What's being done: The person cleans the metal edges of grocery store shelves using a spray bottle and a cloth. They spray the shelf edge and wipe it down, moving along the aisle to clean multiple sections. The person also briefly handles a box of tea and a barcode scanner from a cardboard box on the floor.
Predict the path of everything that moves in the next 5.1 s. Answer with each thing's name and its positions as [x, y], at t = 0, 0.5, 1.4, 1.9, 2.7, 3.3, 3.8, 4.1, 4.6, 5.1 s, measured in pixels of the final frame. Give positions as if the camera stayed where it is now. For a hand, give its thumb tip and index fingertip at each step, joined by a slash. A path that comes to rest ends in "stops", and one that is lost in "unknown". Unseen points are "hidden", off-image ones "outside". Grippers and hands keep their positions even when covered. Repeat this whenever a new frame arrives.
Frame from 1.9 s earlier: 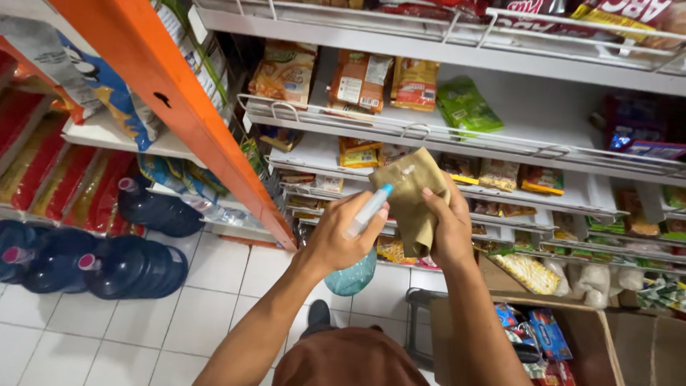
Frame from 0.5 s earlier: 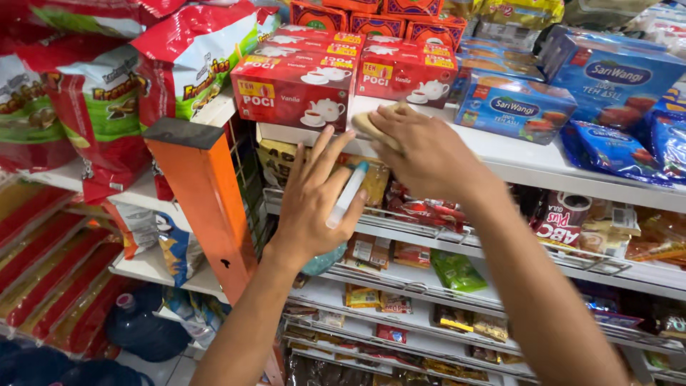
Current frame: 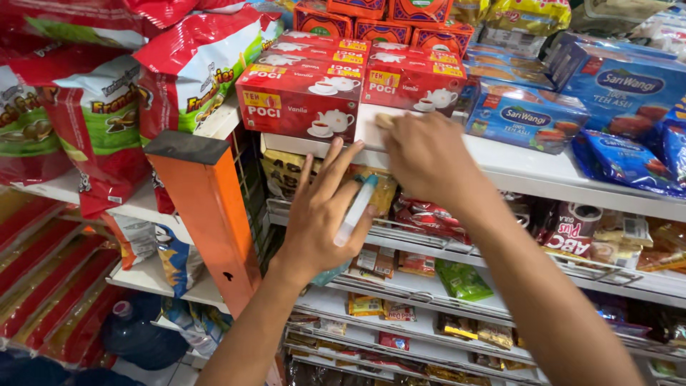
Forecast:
teal spray bottle: [341, 238] [345, 237] [395, 237] [376, 241] [277, 242] [278, 236] [352, 244] [358, 242] [431, 272] [427, 327]
olive cleaning cloth: [386, 122] [439, 150] [468, 143] [516, 151] [400, 154] [340, 150] [420, 160] [485, 176] [476, 174] [477, 184]
bunch of red coffee sachets: [431, 219] [431, 219] [431, 219] [431, 219] [431, 219] [431, 219] [453, 225] [467, 229] [466, 262] [469, 276]
left hand: [369, 209]/[361, 193] [369, 207]/[360, 200] [417, 213]/[412, 195] [407, 215]/[404, 204] [289, 205]/[290, 197] [296, 208]/[289, 190] [384, 228]/[370, 214] [387, 218]/[376, 210] [455, 258]/[442, 231] [454, 305]/[437, 275]
right hand: [387, 137]/[396, 140] [438, 162]/[436, 137] [464, 163]/[463, 148] [503, 167]/[518, 151] [388, 213]/[342, 172] [330, 190]/[299, 156] [416, 204]/[383, 172] [495, 203]/[452, 181] [474, 206]/[453, 176] [467, 212]/[454, 185]

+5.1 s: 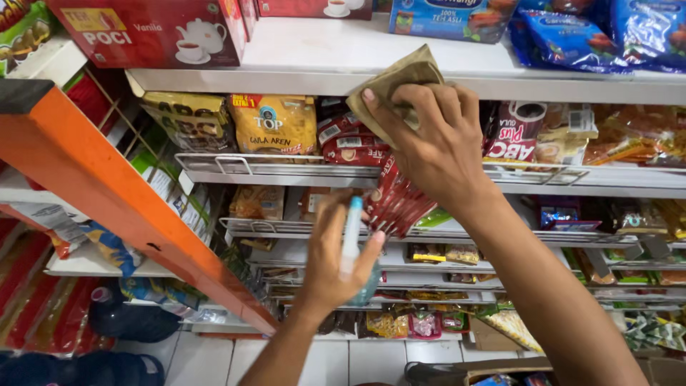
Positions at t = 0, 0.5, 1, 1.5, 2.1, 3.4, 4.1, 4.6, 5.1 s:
teal spray bottle: [356, 261] [353, 259] [330, 249] [337, 238] [321, 229] [339, 234] [344, 218] [290, 208] [292, 197]
olive cleaning cloth: [397, 90] [450, 116] [480, 247] [455, 229] [427, 208] [412, 214] [396, 213] [385, 51] [419, 65]
bunch of red coffee sachets: [401, 199] [400, 206] [402, 209] [418, 200] [391, 143] [381, 128] [378, 131] [363, 141] [363, 141]
left hand: [383, 233]/[364, 204] [372, 233]/[357, 209] [359, 205]/[360, 183] [361, 185]/[369, 168] [342, 203]/[340, 173] [358, 208]/[362, 178] [365, 178]/[362, 149] [324, 168]/[311, 127] [320, 162]/[316, 141]
right hand: [391, 127]/[367, 95] [443, 135]/[438, 113] [451, 280]/[464, 199] [446, 226]/[446, 187] [411, 180]/[446, 130] [410, 178]/[417, 135] [396, 179]/[403, 143] [389, 110]/[383, 84] [434, 100]/[388, 79]

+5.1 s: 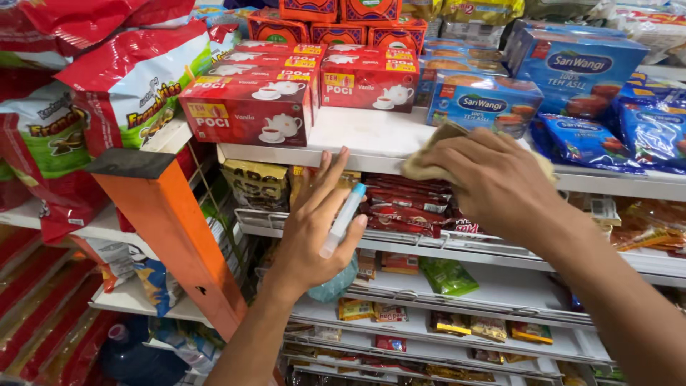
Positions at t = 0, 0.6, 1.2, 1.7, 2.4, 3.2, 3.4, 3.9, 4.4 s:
teal spray bottle: [336, 247] [354, 250] [449, 259] [525, 266] [555, 271] [661, 293] outside outside outside
olive cleaning cloth: [445, 150] [464, 156] [530, 181] [619, 213] [683, 218] outside outside outside outside
blue SariWangi tea packet: [584, 142] [584, 142] [584, 142] [652, 157] [578, 141] stops
left hand: [361, 219]/[359, 202] [377, 226]/[373, 205] [482, 247]/[482, 219] [562, 249]/[558, 223] [594, 252]/[590, 227] outside outside outside outside
right hand: [457, 176]/[420, 159] [439, 200]/[407, 167] [514, 222]/[491, 181] [604, 236]/[599, 203] [651, 223]/outside outside outside outside outside

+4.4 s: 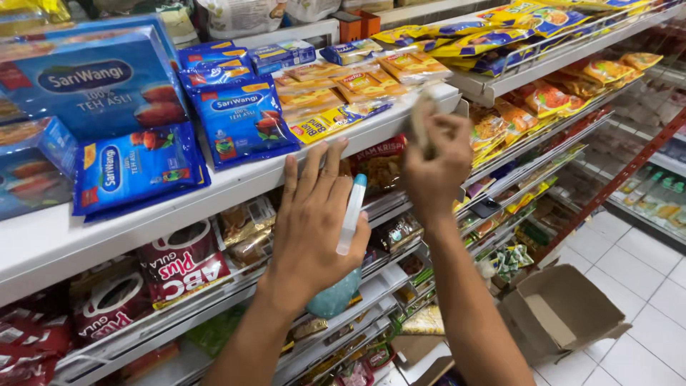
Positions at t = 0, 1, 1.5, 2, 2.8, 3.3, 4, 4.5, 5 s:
teal spray bottle: [342, 253] [194, 337] outside outside outside [93, 385] outside outside [221, 385]
olive cleaning cloth: [426, 120] [287, 175] [227, 201] [76, 277] [147, 230] [198, 256] [282, 206] [332, 250] [319, 246]
blue SariWangi tea packet: [137, 167] [137, 167] [137, 167] [137, 167] [166, 175] [150, 188] stops
left hand: [360, 219]/[348, 190] [210, 297]/[197, 273] [111, 360]/[98, 335] outside [79, 376]/[64, 335] [114, 327]/[95, 293] [134, 374]/[113, 346] [236, 365]/[223, 345] [236, 363]/[228, 339]
right hand: [409, 132]/[413, 111] [277, 185]/[261, 167] [221, 227]/[192, 223] [72, 344]/[25, 340] [167, 260]/[117, 251] [200, 256]/[176, 230] [278, 214]/[268, 198] [332, 260]/[342, 237] [325, 254]/[313, 247]

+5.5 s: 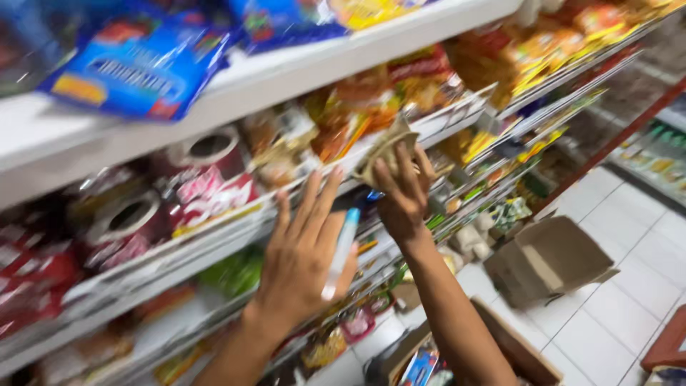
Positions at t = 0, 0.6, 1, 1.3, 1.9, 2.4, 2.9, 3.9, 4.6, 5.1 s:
teal spray bottle: [338, 263] [388, 221] [416, 208] [406, 219] [406, 222] [370, 260] [358, 312] [386, 323] [385, 237] [390, 235]
olive cleaning cloth: [388, 152] [481, 106] [467, 115] [457, 109] [440, 122] [406, 152] [416, 215] [442, 265] [407, 143] [408, 142]
left hand: [352, 244]/[342, 219] [399, 205]/[385, 186] [428, 200]/[414, 170] [424, 198]/[409, 173] [420, 201]/[409, 182] [383, 240]/[378, 216] [376, 274]/[377, 256] [416, 280]/[406, 282] [405, 213]/[386, 195] [411, 214]/[392, 191]
right hand: [380, 168]/[378, 156] [473, 125]/[470, 102] [465, 140]/[466, 109] [442, 158]/[451, 116] [440, 144]/[438, 124] [408, 161]/[404, 150] [426, 225]/[421, 198] [471, 265]/[452, 251] [392, 178]/[409, 143] [414, 181]/[415, 146]

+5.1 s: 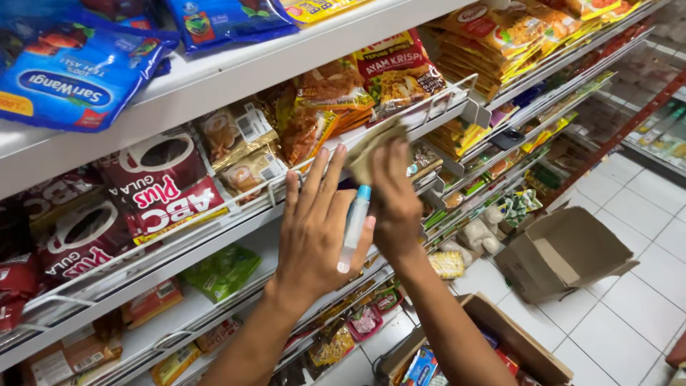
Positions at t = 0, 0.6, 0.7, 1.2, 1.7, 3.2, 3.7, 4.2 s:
teal spray bottle: [350, 242] [294, 304] [270, 317] [220, 335] outside outside outside outside
olive cleaning cloth: [375, 148] [335, 177] [354, 161] [294, 206] [225, 238] [137, 292] [309, 194] [234, 210]
left hand: [370, 221]/[353, 199] [307, 280]/[300, 255] [280, 295]/[274, 271] [238, 309]/[230, 289] [136, 381]/[141, 343] outside [149, 380]/[145, 354] [124, 381]/[115, 362]
right hand: [385, 186]/[381, 151] [332, 198]/[327, 180] [356, 172]/[350, 154] [300, 218]/[284, 197] [234, 252]/[205, 238] [158, 314]/[112, 301] [303, 229]/[295, 194] [241, 234]/[213, 210]

